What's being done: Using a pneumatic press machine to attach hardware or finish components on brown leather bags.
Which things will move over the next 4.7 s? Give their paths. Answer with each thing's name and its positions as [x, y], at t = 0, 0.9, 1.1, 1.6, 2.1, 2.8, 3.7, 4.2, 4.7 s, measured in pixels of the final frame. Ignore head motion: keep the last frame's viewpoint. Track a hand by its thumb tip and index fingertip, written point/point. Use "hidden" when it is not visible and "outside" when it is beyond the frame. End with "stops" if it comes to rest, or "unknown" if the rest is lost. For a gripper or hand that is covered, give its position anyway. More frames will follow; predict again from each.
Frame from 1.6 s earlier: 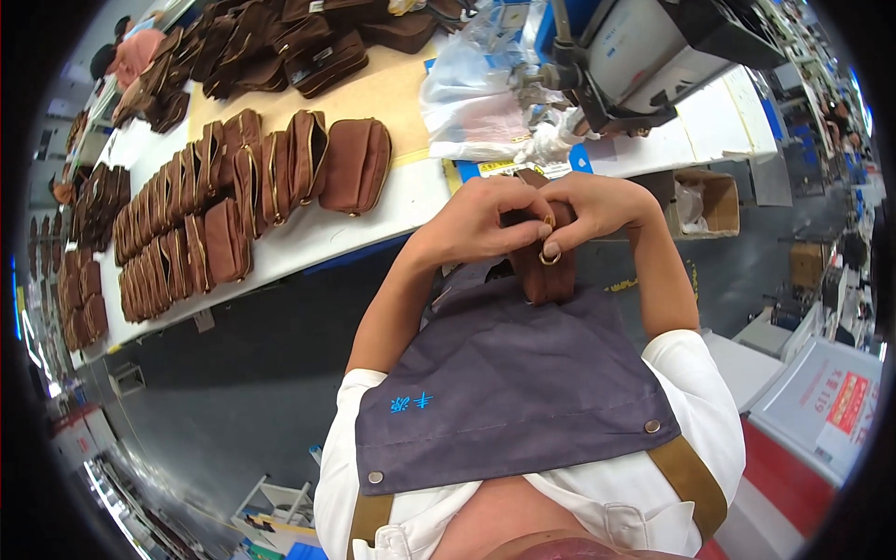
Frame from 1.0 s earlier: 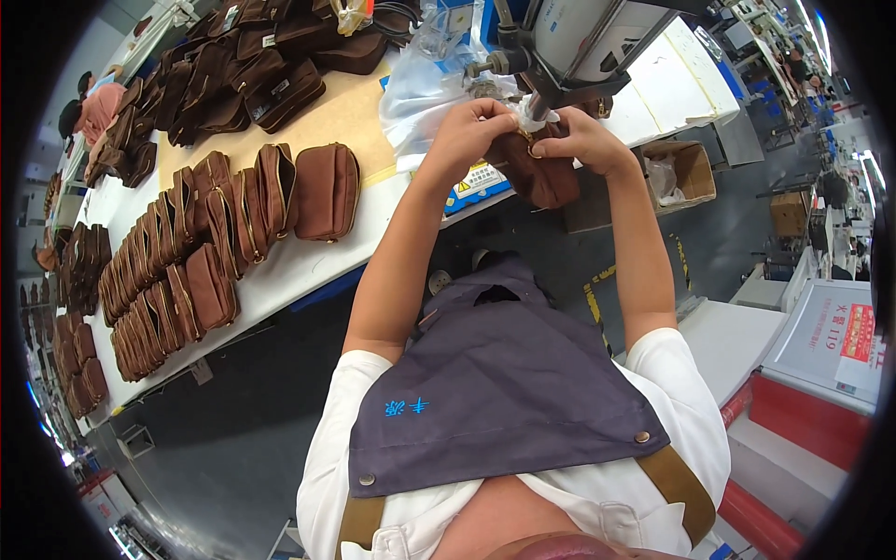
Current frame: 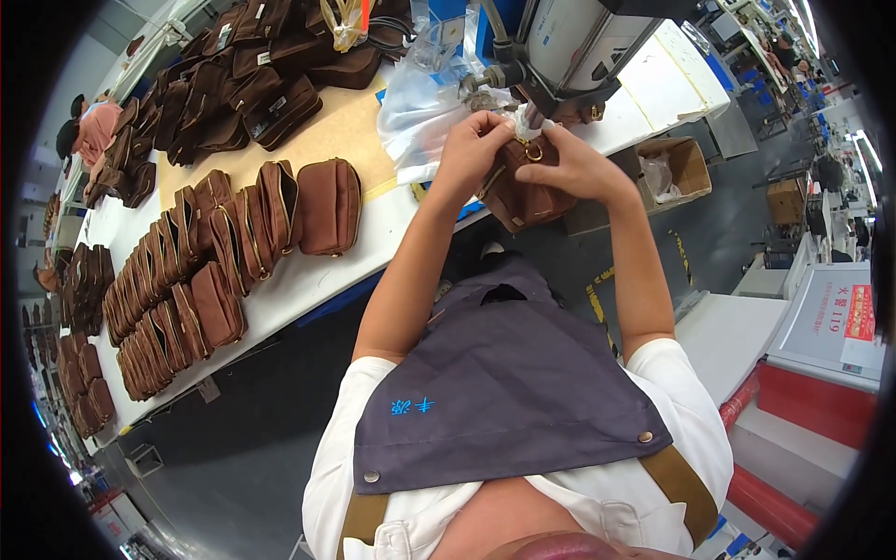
brown leather zip pouch: [525, 189] [606, 103] hidden hidden hidden hidden hidden hidden hidden
brown leather zip pouch: [329, 206] [330, 200] [331, 205] [340, 219] [335, 225] [338, 225] [343, 226] [340, 235] [339, 248]
left hand: [510, 127]/[510, 131] [350, 229]/[330, 212] [320, 232]/[311, 217] [317, 244]/[309, 234] [365, 228]/[358, 209] [362, 221]/[356, 215] [368, 226]/[358, 224] [378, 228]/[358, 220] [399, 220]/[382, 211]
right hand: [521, 170]/[520, 136] [614, 107]/[624, 93] [602, 113]/[613, 98] [479, 158]/[477, 153] [480, 136]/[482, 128] outside outside outside [509, 198]/[505, 196]

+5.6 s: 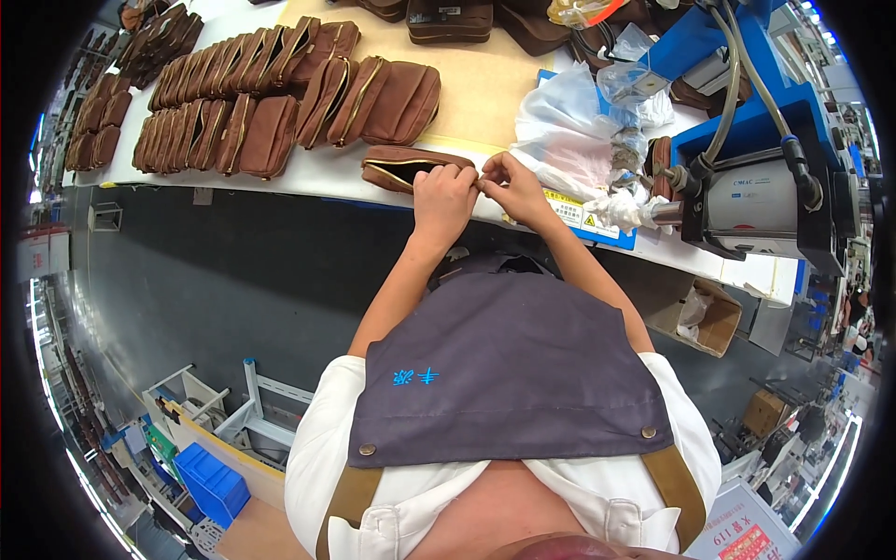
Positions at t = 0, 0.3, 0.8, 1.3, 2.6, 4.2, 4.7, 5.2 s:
brown leather zip pouch: [417, 169] [543, 251] [622, 278] [625, 250] [692, 323] hidden hidden hidden
brown leather zip pouch: [403, 104] [403, 104] [403, 104] [403, 104] [406, 97] [443, 147] stops
left hand: [471, 183]/[468, 179] [526, 230]/[522, 223] [622, 250]/[617, 239] [639, 197]/[627, 204] [404, 122]/[389, 94] [408, 154]/[396, 142] [431, 169]/[438, 160] [449, 172]/[448, 152]
right hand: [479, 183]/[486, 172] [528, 247]/[507, 186] [612, 274]/[633, 251] [637, 232]/[636, 217] [691, 305]/[706, 297] [634, 153]/[643, 131] [634, 109]/[644, 83] [790, 52]/[793, 35]

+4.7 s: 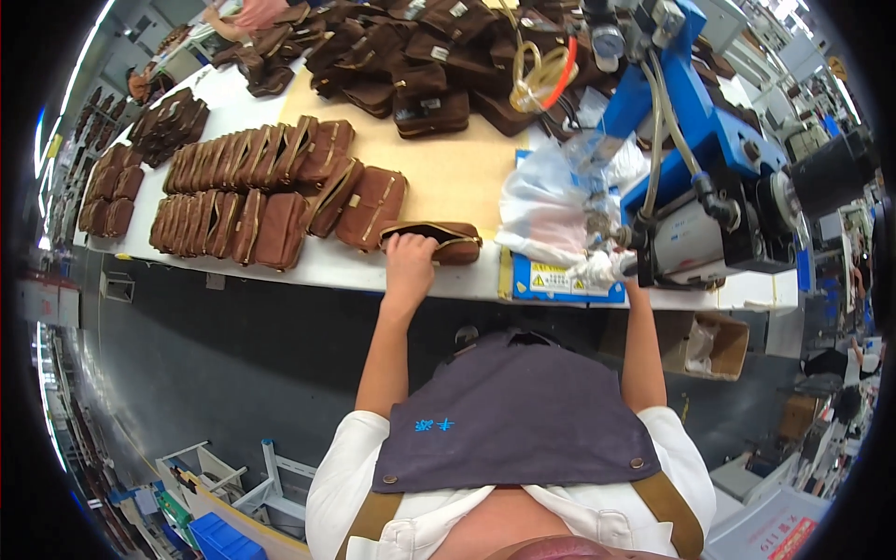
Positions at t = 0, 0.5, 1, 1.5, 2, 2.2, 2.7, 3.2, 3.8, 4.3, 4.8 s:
brown leather zip pouch: [433, 242] [435, 239] [435, 238] [436, 238] [431, 237] [430, 239] [433, 251] [435, 253] [591, 348] [609, 319] [600, 306]
left hand: [429, 256]/[434, 247] [446, 258]/[443, 239] [449, 255]/[445, 237] [464, 251]/[450, 231] [477, 247]/[469, 233] [481, 250]/[475, 230] [476, 263]/[478, 246] [476, 270]/[479, 261] [561, 328]/[564, 322] [602, 274]/[600, 271] [610, 250]/[607, 252]
right hand: [599, 172]/[604, 145] [726, 67]/[726, 47] [697, 12]/[685, 2] [698, 24]/[688, 7] [701, 214]/[698, 201] [625, 273]/[621, 272] [498, 255]/[493, 253] [485, 261]/[490, 253] [560, 337]/[561, 290] [601, 301]/[616, 274] [612, 285]/[613, 258]

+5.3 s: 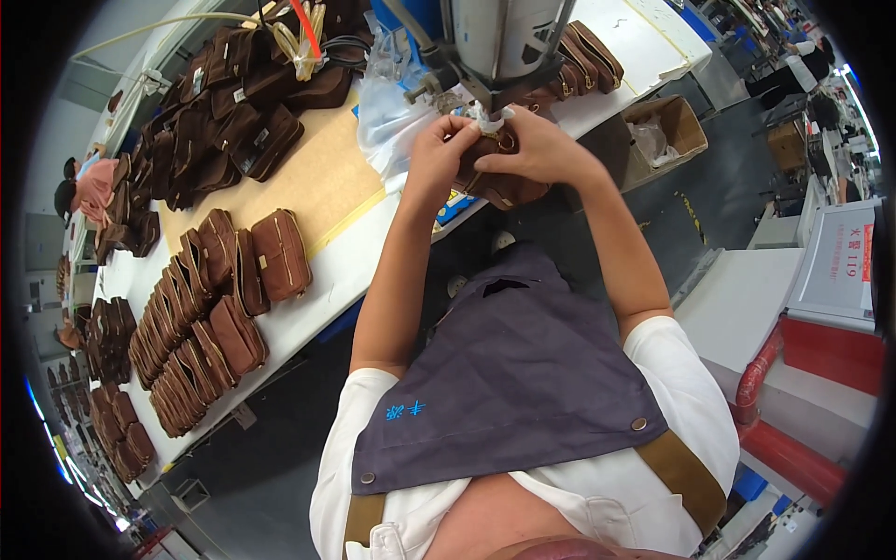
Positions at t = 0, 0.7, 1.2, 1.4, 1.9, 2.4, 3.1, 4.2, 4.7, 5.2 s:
brown leather zip pouch: [501, 168] [670, 88] [616, 45] [622, 55] stops
brown leather zip pouch: [281, 255] [274, 251] [292, 264] [329, 256] [347, 230] [347, 241] [349, 258] [340, 244] [340, 256] [340, 258]
left hand: [475, 126]/[476, 130] [296, 268]/[274, 253] [275, 281]/[265, 274] [297, 271]/[292, 261] [354, 234]/[339, 230] [354, 241]/[336, 250] [390, 277]/[371, 247] [392, 231]/[390, 233] [397, 248]/[395, 236] [393, 253]/[388, 242]
right hand: [487, 161]/[491, 126] [665, 73]/[678, 65] [606, 75]/[608, 63] [501, 112]/[499, 109] [472, 127]/[462, 110] [464, 34]/[451, 19] outside outside [469, 228]/[467, 231] [400, 235]/[398, 232]

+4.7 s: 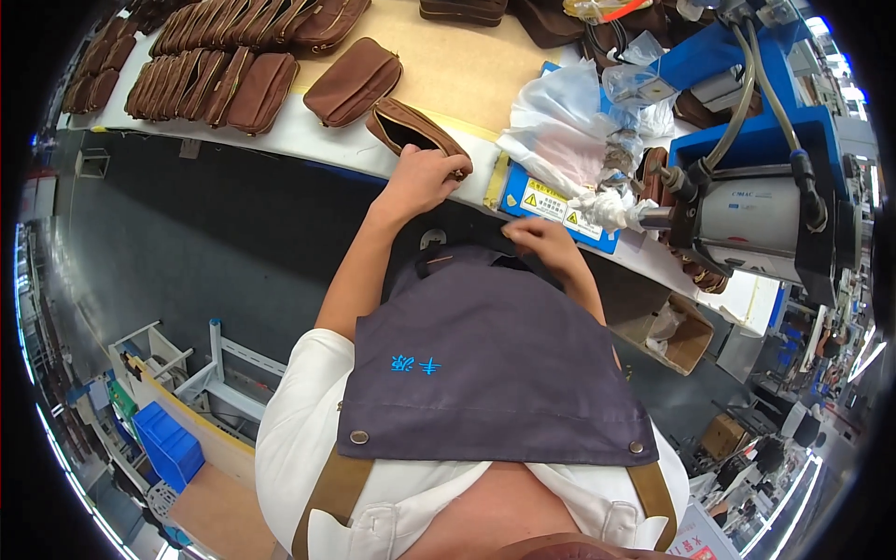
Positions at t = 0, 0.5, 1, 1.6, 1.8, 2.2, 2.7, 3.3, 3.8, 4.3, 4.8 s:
brown leather zip pouch: [416, 136] [413, 136] [412, 138] [550, 296] [585, 281] [601, 251] [594, 242] [593, 261] [732, 316] [729, 269] [734, 270]
brown leather zip pouch: [353, 81] [353, 81] [353, 81] [353, 81] [353, 81] [353, 81] [353, 81] [353, 81] [381, 78] [430, 135] [436, 147]
left hand: [455, 179]/[464, 171] [448, 179]/[456, 168] [449, 178]/[454, 170] [552, 264]/[561, 256] [594, 251]/[595, 239] [621, 207]/[614, 208] [624, 197]/[618, 200] [493, 117]/[496, 97] [349, 85]/[355, 72] [366, 113]/[366, 96] [429, 154]/[433, 139]
right hand: [514, 231]/[509, 230] [467, 173]/[467, 169] [460, 175]/[464, 166] [543, 286]/[541, 245] [575, 274]/[590, 256] [607, 238]/[624, 221] [618, 229]/[621, 212] [620, 268]/[641, 255] [737, 321]/[749, 332] [714, 288]/[726, 284] [596, 194]/[603, 180]

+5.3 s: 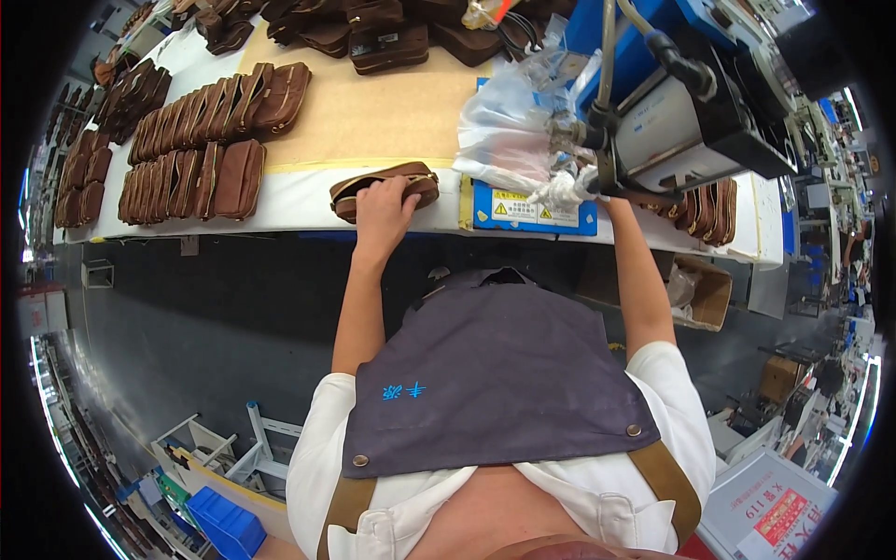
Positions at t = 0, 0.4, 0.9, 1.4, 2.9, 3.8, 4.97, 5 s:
brown leather zip pouch: [384, 190] [375, 198] [382, 178] [384, 176] [351, 172] [359, 177] [353, 184] [354, 186]
left hand: [416, 195]/[404, 190] [357, 180]/[339, 176] [418, 217]/[421, 192] [426, 206]/[430, 190] [355, 192]/[364, 170] [415, 192]/[411, 184] stops
right hand: [585, 185]/[587, 170] [602, 157]/[606, 145] [678, 58]/[671, 43] outside outside [441, 186]/[436, 187] [419, 189]/[422, 186] [420, 190]/[423, 184]

